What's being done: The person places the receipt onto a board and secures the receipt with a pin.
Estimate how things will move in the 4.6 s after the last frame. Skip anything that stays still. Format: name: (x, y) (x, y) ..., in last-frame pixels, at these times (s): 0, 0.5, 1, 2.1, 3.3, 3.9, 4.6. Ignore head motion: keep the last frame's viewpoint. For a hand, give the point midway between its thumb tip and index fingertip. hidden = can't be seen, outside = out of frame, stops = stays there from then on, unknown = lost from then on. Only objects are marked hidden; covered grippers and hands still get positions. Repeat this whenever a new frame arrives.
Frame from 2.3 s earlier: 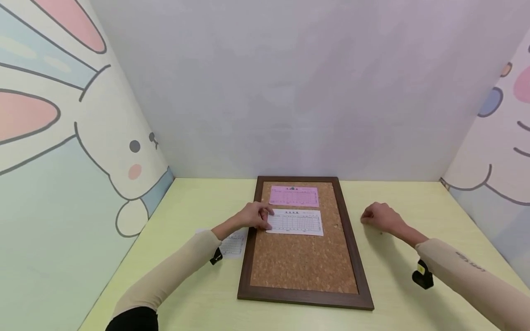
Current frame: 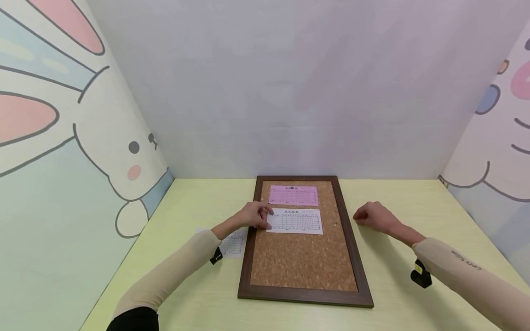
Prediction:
orange thumbtack: (354, 219) (355, 217) (355, 216) (349, 214) (330, 213) (324, 213) (315, 215)
right hand: (359, 223) (359, 221) (359, 219) (352, 215) (333, 217) (328, 216) (317, 216)

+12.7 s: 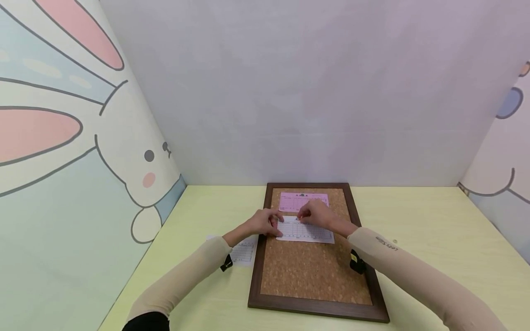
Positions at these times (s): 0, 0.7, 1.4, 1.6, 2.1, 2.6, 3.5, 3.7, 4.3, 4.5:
left hand: (283, 231) (283, 231) (283, 231) (283, 231) (283, 230) (283, 230) (276, 229) (256, 229) (203, 243) (202, 246)
right hand: (300, 221) (299, 220) (301, 220) (301, 220) (302, 219) (302, 220) (319, 220) (339, 221) (362, 229) (362, 230)

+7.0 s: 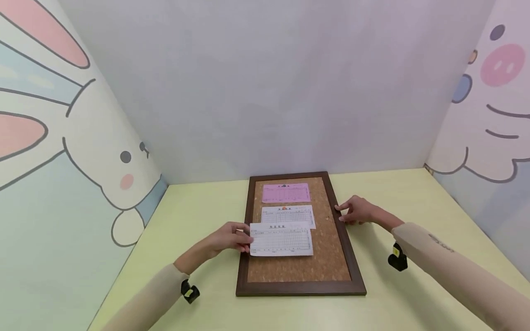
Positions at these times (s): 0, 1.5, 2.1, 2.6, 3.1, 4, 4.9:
white printed receipt: (281, 239) (290, 250) stops
silver thumbtack: hidden (371, 222) (370, 221) (370, 220) (366, 221) (361, 221) (352, 217)
left hand: (252, 243) (265, 256) stops
right hand: (340, 216) (315, 252) (370, 219) (375, 223) unknown

